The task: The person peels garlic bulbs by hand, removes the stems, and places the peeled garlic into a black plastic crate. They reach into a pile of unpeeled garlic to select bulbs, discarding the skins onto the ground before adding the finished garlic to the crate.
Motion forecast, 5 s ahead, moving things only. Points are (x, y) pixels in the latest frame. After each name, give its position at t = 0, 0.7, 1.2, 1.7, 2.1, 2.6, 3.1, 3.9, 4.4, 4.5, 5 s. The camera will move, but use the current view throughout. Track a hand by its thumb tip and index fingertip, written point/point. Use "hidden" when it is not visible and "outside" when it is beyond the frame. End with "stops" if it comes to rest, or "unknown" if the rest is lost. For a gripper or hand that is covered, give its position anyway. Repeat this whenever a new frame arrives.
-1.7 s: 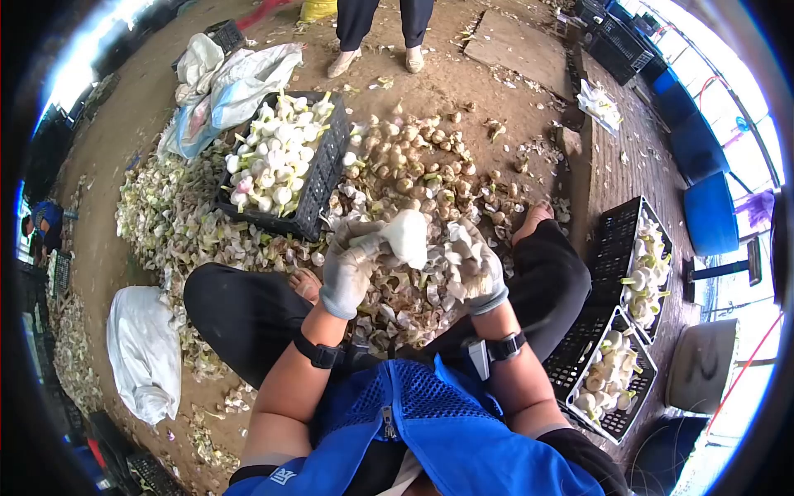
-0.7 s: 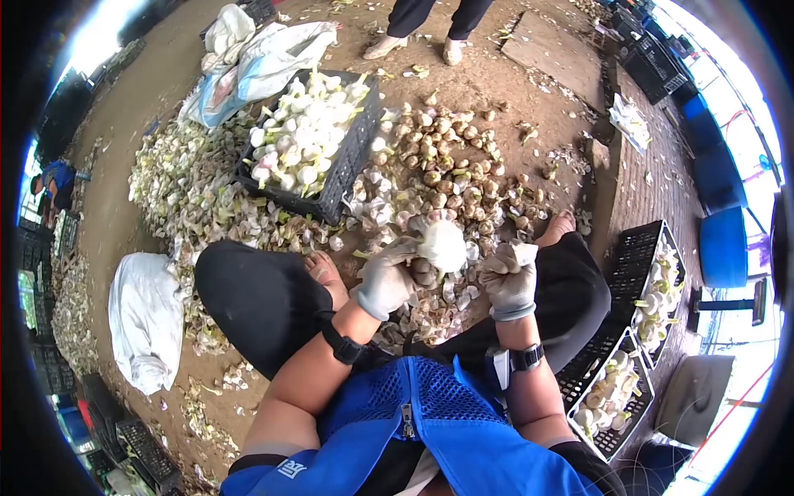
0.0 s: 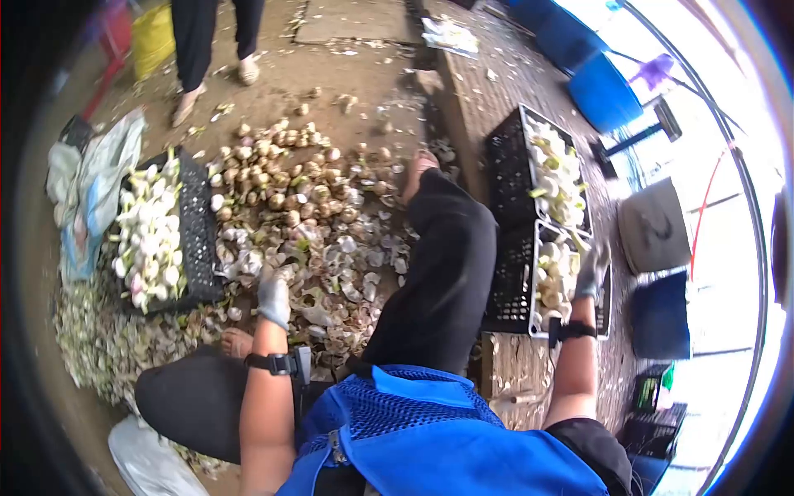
garlic bulb with long stem: hidden hidden (306, 239) (313, 264) (316, 272) (315, 280) (327, 321) (278, 262) (299, 267) (300, 262) (307, 239)
left hand: (289, 265)/(285, 253) (326, 277)/(321, 260) (288, 253)/(273, 228) (305, 271)/(302, 254) (281, 266)/(286, 245) (281, 280)/(264, 246) (271, 284)/(272, 261) (257, 280)/(267, 276) (286, 283)/(291, 276) (283, 277)/(287, 272) (310, 285)/(298, 266)
right hand: (592, 246)/(599, 237) (347, 182)/(333, 176) (304, 218)/(309, 221) (335, 233)/(320, 245) (318, 287)/(321, 270) (317, 292)/(323, 277) (335, 289)/(292, 281) (338, 296)/(326, 254) (335, 253)/(327, 261) (327, 251)/(324, 254) (327, 206)/(328, 206)

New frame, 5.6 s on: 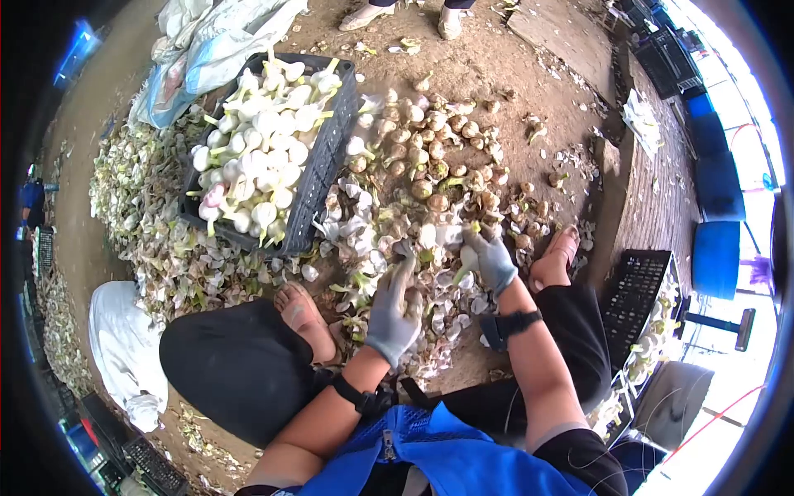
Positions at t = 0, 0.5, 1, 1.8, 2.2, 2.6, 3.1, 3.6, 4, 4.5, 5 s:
garlic bulb with long stem: (469, 258) (449, 385) (456, 393) (466, 405) (451, 444) (459, 388) (466, 388) (473, 387) (495, 373) (489, 378) (481, 384)
garlic bulb with short stem: hidden (440, 350) (458, 378) (465, 376) (433, 424) (466, 368) (465, 360) (468, 363) (443, 354) (461, 355) (450, 343)
left hand: (417, 297)/(415, 263) (434, 353)/(447, 326) (443, 369)/(456, 348) (429, 373)/(442, 372) (376, 331)/(390, 305) (449, 384)/(452, 371) (441, 389)/(456, 386) (446, 384)/(444, 385) (404, 364)/(404, 351) (442, 378)/(434, 378) (411, 350)/(428, 338)
right hand: (466, 231)/(463, 227) (448, 371)/(458, 323) (449, 378)/(483, 366) (488, 372)/(455, 365) (464, 429)/(420, 407) (466, 371)/(458, 352) (474, 362)/(474, 355) (483, 365)/(479, 362) (505, 346)/(507, 342) (468, 368)/(470, 366) (485, 365)/(484, 355)

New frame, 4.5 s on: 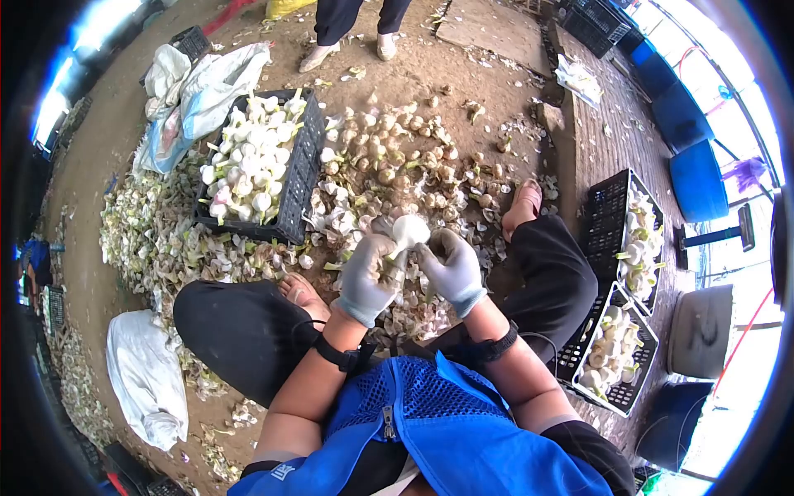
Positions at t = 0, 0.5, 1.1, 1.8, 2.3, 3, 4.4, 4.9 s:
garlic bulb with short stem: (411, 232) (402, 229) (416, 240) (402, 249) (436, 262) hidden hidden hidden
small garlic bulb with stem: hidden hidden hidden hidden hidden hidden (437, 247) (427, 260)
left hand: (400, 251)/(390, 248) (371, 237)/(384, 229) (401, 254)/(396, 262) (366, 246)/(400, 249) (403, 259)/(416, 254) (408, 323)/(417, 309) (378, 242)/(378, 222) (406, 249)/(408, 226)
right hand: (424, 249)/(428, 252) (439, 245)/(440, 244) (430, 256)/(439, 253) (438, 276)/(436, 227) (440, 267)/(444, 230) (637, 279)/(643, 271) (435, 261)/(444, 238) (430, 271)/(423, 267)

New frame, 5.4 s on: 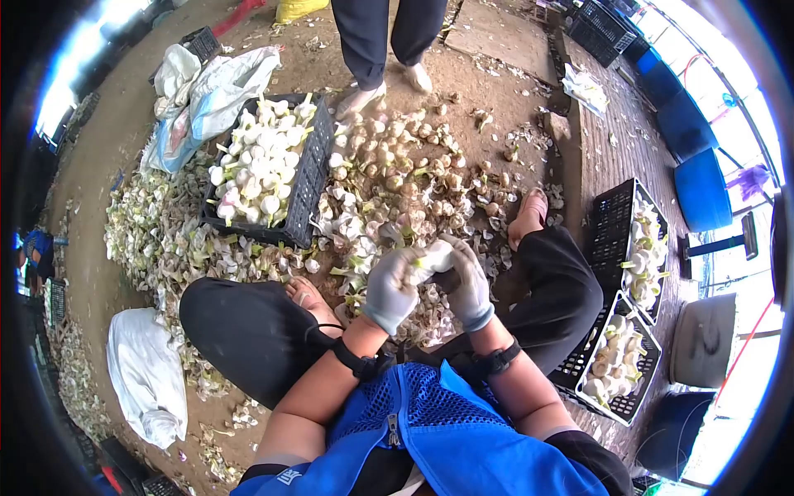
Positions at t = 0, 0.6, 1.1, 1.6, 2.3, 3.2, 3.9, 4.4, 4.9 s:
small garlic bulb with stem: (437, 257) (439, 277) (418, 241) (421, 250) hidden hidden hidden (447, 301) (444, 295)
large garlic bulb with green stem: hidden hidden hidden hidden hidden (421, 227) (431, 264) (434, 280) (395, 306)
left hand: (406, 272)/(419, 257) (389, 279)/(389, 255) (403, 251)/(405, 244) (409, 255)/(407, 253) (412, 283)/(412, 267) (408, 249)/(389, 221) (406, 254)/(411, 243) (418, 277)/(425, 270) (392, 281)/(389, 251)
right hand: (451, 257)/(444, 240) (455, 260)/(436, 243) (456, 257)/(454, 236) (433, 237)/(428, 246) (419, 254)/(419, 256) (421, 238)/(424, 213) (424, 282)/(446, 244) (448, 261)/(426, 261) (413, 301)/(392, 309)

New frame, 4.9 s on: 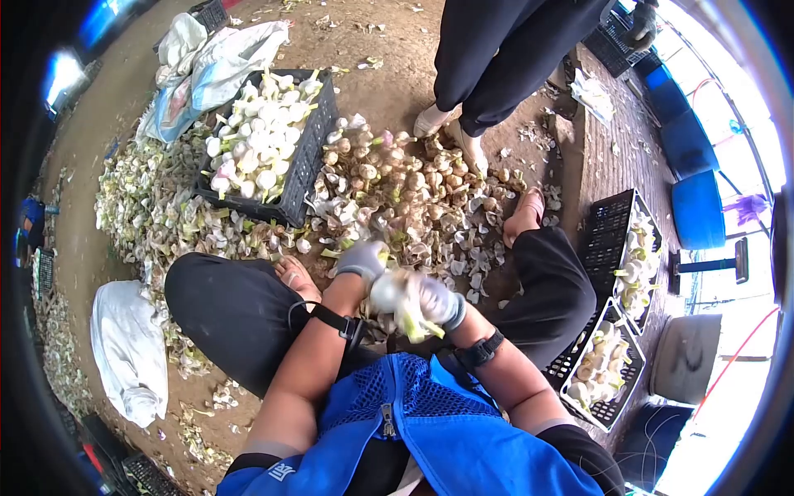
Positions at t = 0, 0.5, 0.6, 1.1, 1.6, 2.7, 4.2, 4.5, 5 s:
small garlic bulb with stem: (441, 285) (437, 279) (433, 281) (442, 276) (453, 270) hidden (531, 310) hidden hidden
large garlic bulb with green stem: (391, 294) (428, 242) (422, 234) (430, 244) (429, 243) (406, 240) hidden hidden hidden
left hand: (386, 267)/(385, 236) (422, 265)/(426, 239) (420, 250)/(416, 233) (400, 243)/(398, 235) (401, 240)/(405, 230) (386, 237)/(398, 225) (488, 333)/(517, 298) (413, 247)/(412, 222) (347, 170)/(351, 148)
right hand: (411, 290)/(387, 297) (442, 249)/(430, 238) (437, 251)/(429, 239) (456, 241)/(459, 241) (446, 240)/(434, 243) (427, 277)/(435, 239) (563, 288)/(559, 275) (476, 231)/(465, 218) (439, 246)/(427, 242)

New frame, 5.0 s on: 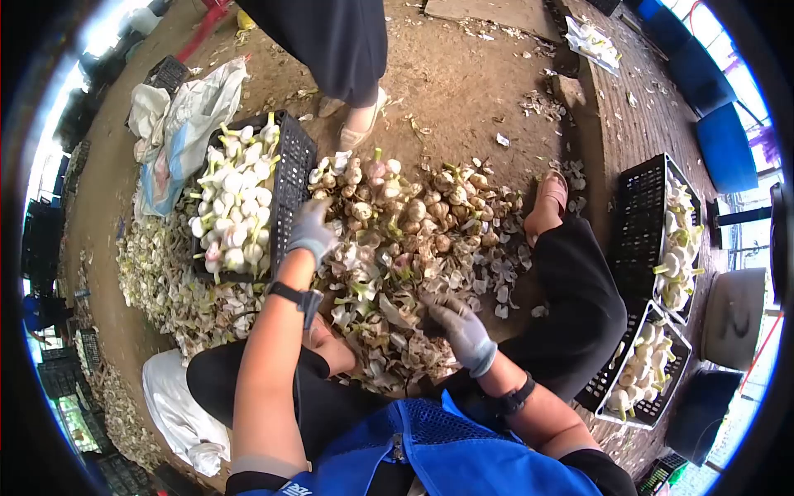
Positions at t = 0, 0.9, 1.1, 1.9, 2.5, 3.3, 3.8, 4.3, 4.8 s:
garlic bulb with pale green stem: hidden hidden hidden hidden hidden (403, 322) (409, 341) (402, 340) (419, 335)
left hand: (328, 224)/(325, 196) (378, 162)/(378, 138) (385, 157)/(386, 135) (357, 150)/(351, 149) (395, 223)/(398, 214) (361, 296)/(378, 278) (385, 331)/(379, 301) (376, 326)/(375, 310) (394, 334)/(392, 311)
right hand: (436, 307)/(424, 301) (413, 320)/(402, 319) (421, 307)/(412, 304) (429, 309)/(421, 306) (415, 320)/(407, 313) (405, 339)/(416, 309) (414, 351)/(418, 349) (401, 365)/(413, 327) (416, 357)/(418, 324)

